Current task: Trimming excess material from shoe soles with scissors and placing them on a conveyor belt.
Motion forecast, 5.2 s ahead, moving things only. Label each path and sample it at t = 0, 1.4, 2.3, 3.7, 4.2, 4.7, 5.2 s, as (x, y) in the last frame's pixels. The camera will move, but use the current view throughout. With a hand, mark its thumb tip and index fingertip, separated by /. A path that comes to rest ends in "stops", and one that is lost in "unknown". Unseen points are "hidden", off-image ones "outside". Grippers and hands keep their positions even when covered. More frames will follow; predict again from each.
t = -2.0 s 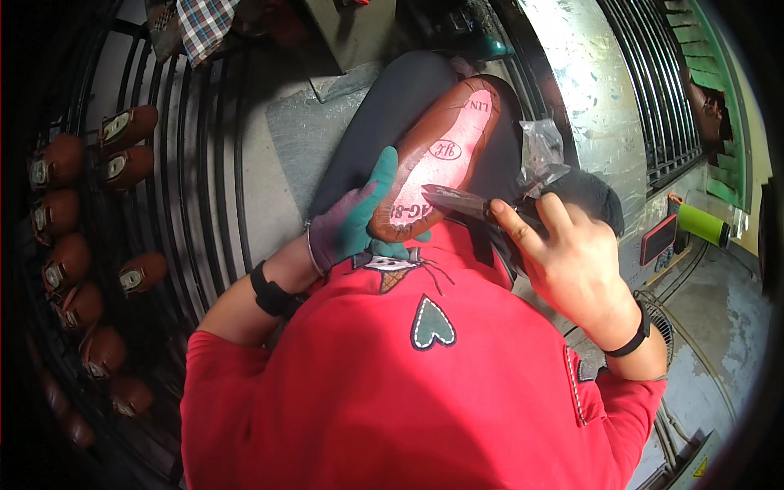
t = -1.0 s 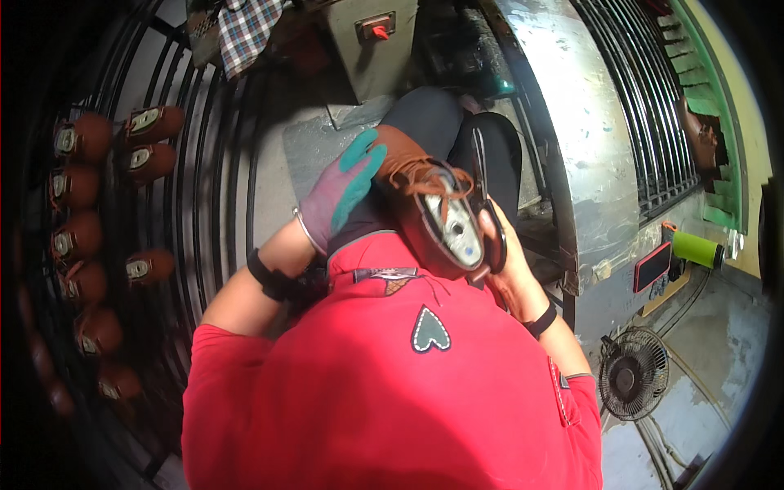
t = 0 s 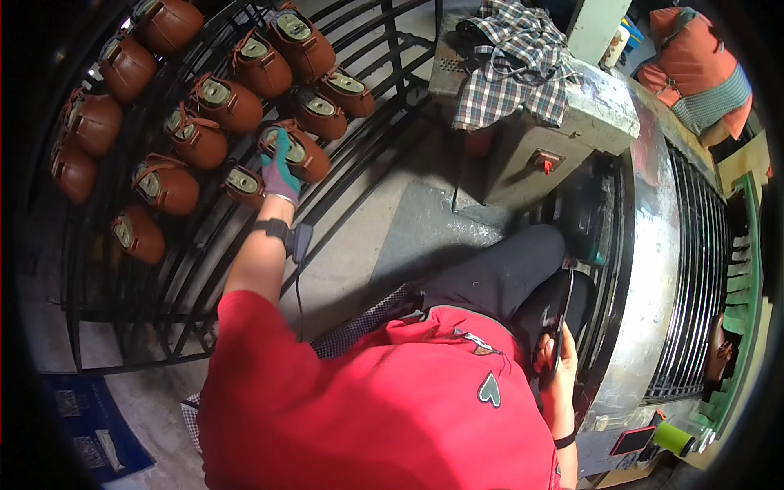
large metal scissors: (560, 325) (618, 385) (558, 446) (569, 394) (547, 369) stops
brown leather shoe with pink sole: (298, 152) (308, 131) stops
brown leather shoe with pink sole: (719, 353) (719, 353) (719, 353) (605, 342) (557, 322) (554, 320) (553, 317)
left hand: (281, 137)/(276, 134) (320, 119)/(290, 112) (696, 330)/(717, 319) (568, 303)/(565, 328) (531, 290)/(535, 323) (518, 313)/(522, 328) (527, 291)/(536, 325)
right hand: (545, 341)/(557, 317) (604, 393)/(626, 381) (549, 444)/(553, 436) (558, 420)/(583, 394) (546, 399)/(559, 370) (562, 395)/(565, 364) (550, 394)/(560, 362)

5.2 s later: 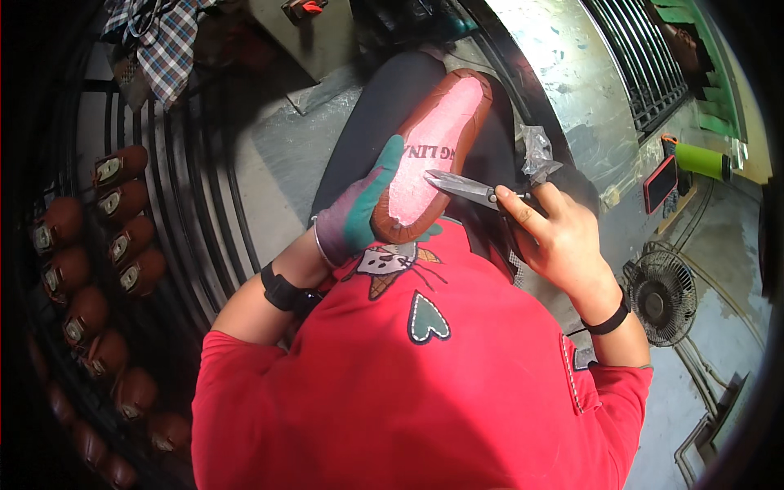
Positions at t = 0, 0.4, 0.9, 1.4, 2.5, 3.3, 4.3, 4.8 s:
large metal scissors: (490, 196) (493, 194) (494, 193) (484, 197) (483, 195) (488, 191) (536, 173) (447, 148)
brown leather shoe with pink sole: (431, 156) (436, 157) (435, 155) (434, 152) (431, 161) (432, 155) (480, 110) (375, 190)
left hand: (389, 144)/(438, 162) (401, 157)/(439, 171) (401, 172)/(428, 171) (400, 170)/(434, 164) (383, 140)/(439, 164) (394, 161)/(433, 171) (402, 221)/(404, 159) (353, 156)/(380, 135)
right hand: (522, 223)/(498, 188) (541, 226)/(505, 187) (546, 228)/(511, 186) (510, 226)/(492, 191) (506, 228)/(494, 189) (524, 218)/(497, 185) (546, 161)/(522, 141) (441, 166)/(430, 138)

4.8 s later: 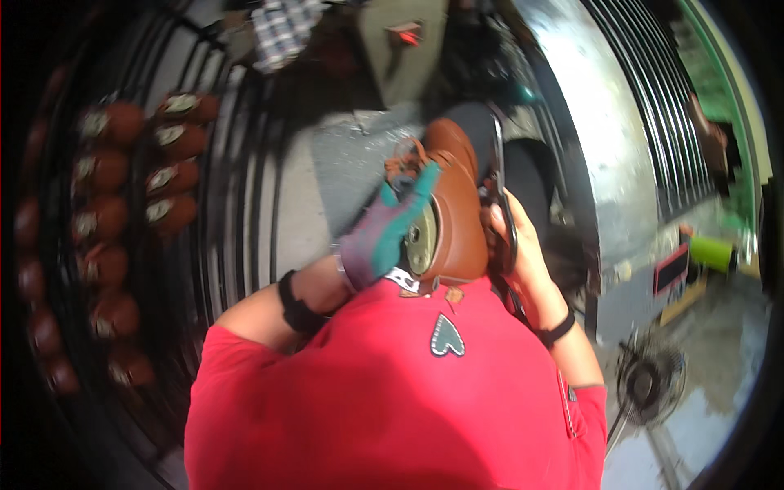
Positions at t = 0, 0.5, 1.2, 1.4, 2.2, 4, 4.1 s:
large metal scissors: (499, 196) (452, 179) (484, 202) (542, 187) (606, 294) (546, 253) (539, 253)
brown leather shoe with pink sole: (443, 206) (271, 245) (185, 302) hidden hidden (178, 305) (178, 305)
brown leather shoe with pink sole: (712, 141) (712, 141) (712, 141) (712, 141) (712, 141) (497, 211) (491, 211)
left hand: (427, 177)/(447, 169) (248, 226)/(269, 202) (171, 286)/(171, 294) (169, 240)/(151, 239) (653, 119)/(664, 95) (452, 167)/(493, 207) (450, 169)/(491, 207)
right hand: (492, 209)/(485, 185) (443, 203)/(439, 170) (479, 223)/(486, 185) (538, 216)/(550, 182) (592, 310)/(615, 290) (552, 290)/(562, 253) (547, 288)/(554, 251)

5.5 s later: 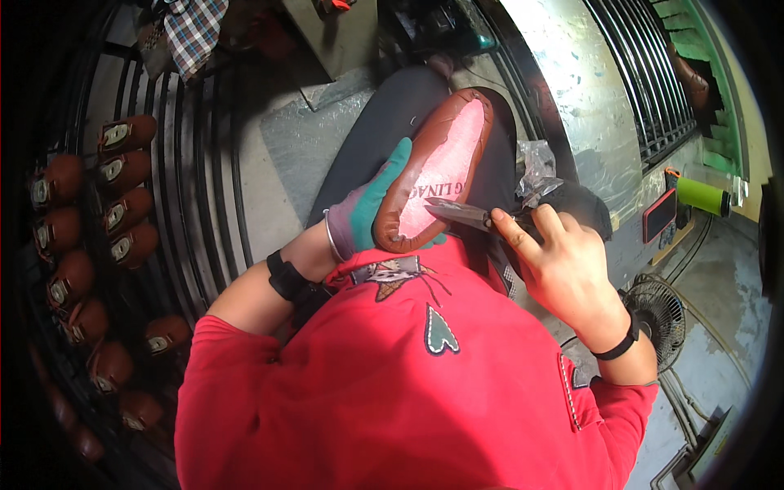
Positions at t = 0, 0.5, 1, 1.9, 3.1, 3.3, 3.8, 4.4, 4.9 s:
large metal scissors: (486, 219) (501, 181) (474, 172) (470, 159) (611, 178) (608, 169) (609, 174) (612, 177) (594, 178)
brown leather shoe with pink sole: (435, 170) (429, 168) (402, 181) (155, 285) (149, 291) stops
left hand: (400, 146)/(452, 179) (398, 143)/(459, 175) (359, 145)/(378, 118) (141, 276)/(143, 274) (500, 181)/(515, 157) (501, 213)/(513, 194) (353, 103)/(350, 69) (403, 146)/(402, 114) (401, 148)/(395, 118)
right hand: (524, 251)/(497, 210) (482, 201)/(498, 163) (472, 191)/(458, 158) (463, 180)/(461, 142) (599, 192)/(621, 168) (597, 188)/(620, 164) (598, 195)/(620, 167) (602, 193)/(623, 165) (584, 198)/(608, 172)

